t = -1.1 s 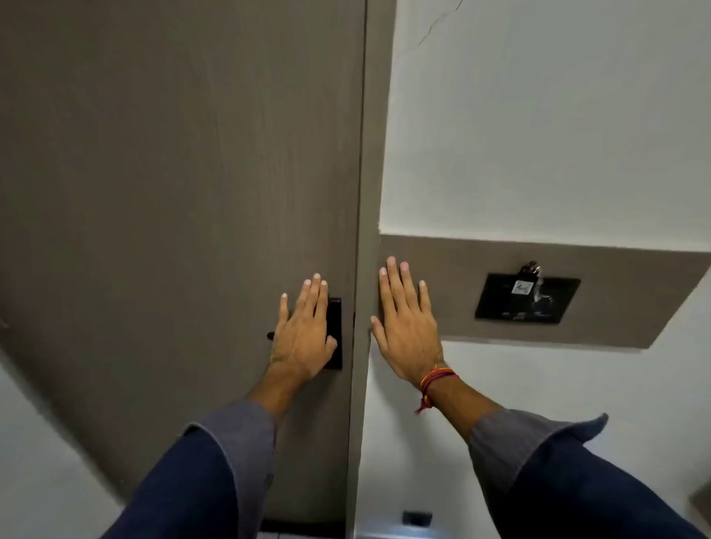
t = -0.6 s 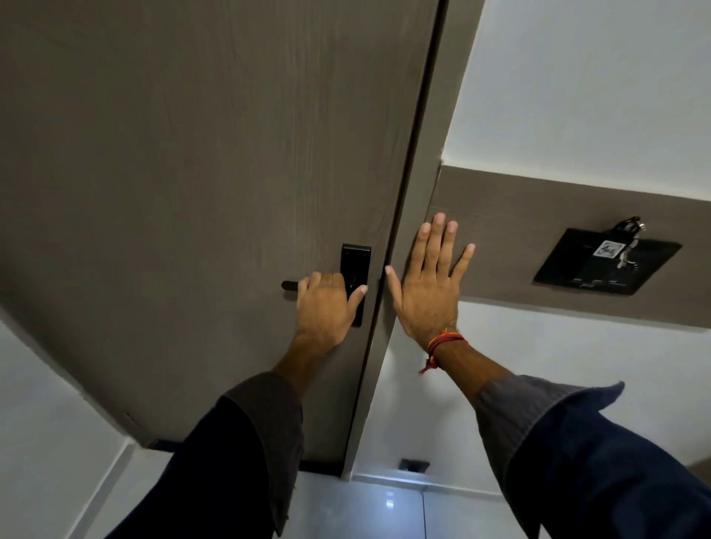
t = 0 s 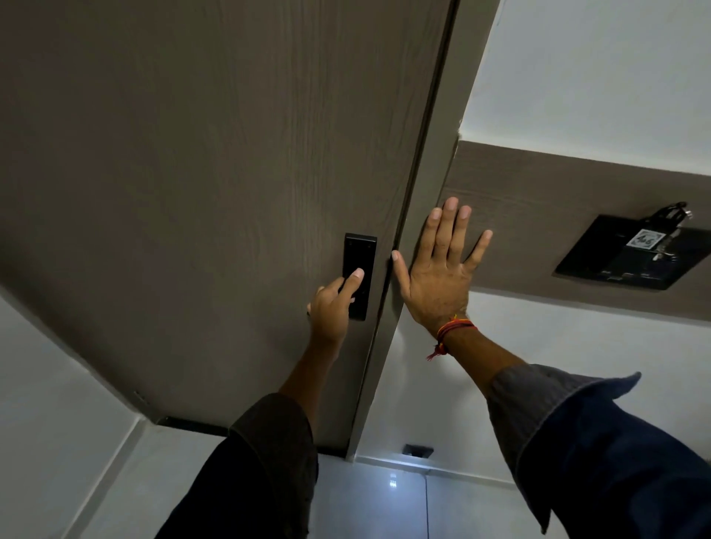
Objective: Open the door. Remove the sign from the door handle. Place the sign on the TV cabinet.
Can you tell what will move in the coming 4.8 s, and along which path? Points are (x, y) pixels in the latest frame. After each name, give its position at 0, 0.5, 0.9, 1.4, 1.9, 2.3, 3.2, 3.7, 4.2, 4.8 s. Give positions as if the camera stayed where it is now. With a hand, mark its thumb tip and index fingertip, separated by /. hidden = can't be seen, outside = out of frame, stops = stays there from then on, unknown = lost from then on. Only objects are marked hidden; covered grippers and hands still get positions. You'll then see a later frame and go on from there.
brown wooden door: (233, 211) (212, 194) (197, 199) (186, 232) (118, 279) (67, 324) hidden hidden hidden hidden
left hand: (360, 274)/(364, 288) (361, 299)/(338, 310) (354, 330)/(318, 331) (330, 387)/(303, 381) (266, 481)/(214, 439) outside/(149, 492) (513, 371)/(489, 236) outside outside outside
right hand: (394, 246)/(443, 208) (392, 253)/(442, 207) (375, 281)/(416, 221) (362, 344)/(387, 245) (327, 403)/(307, 307) (258, 393)/(238, 366) (381, 200)/(394, 213) outside outside outside

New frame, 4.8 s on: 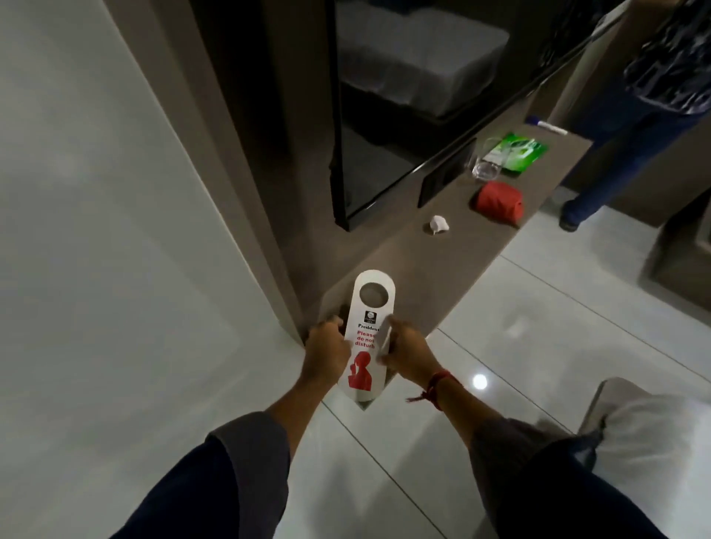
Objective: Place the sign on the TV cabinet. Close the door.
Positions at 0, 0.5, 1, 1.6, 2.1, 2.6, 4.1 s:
white do-not-disturb sign: (368, 335) (366, 334) (322, 415) hidden hidden hidden hidden
left hand: (358, 339)/(349, 332) (357, 335)/(342, 322) outside unknown
right hand: (377, 358)/(379, 325) (368, 350)/(383, 308) outside unknown

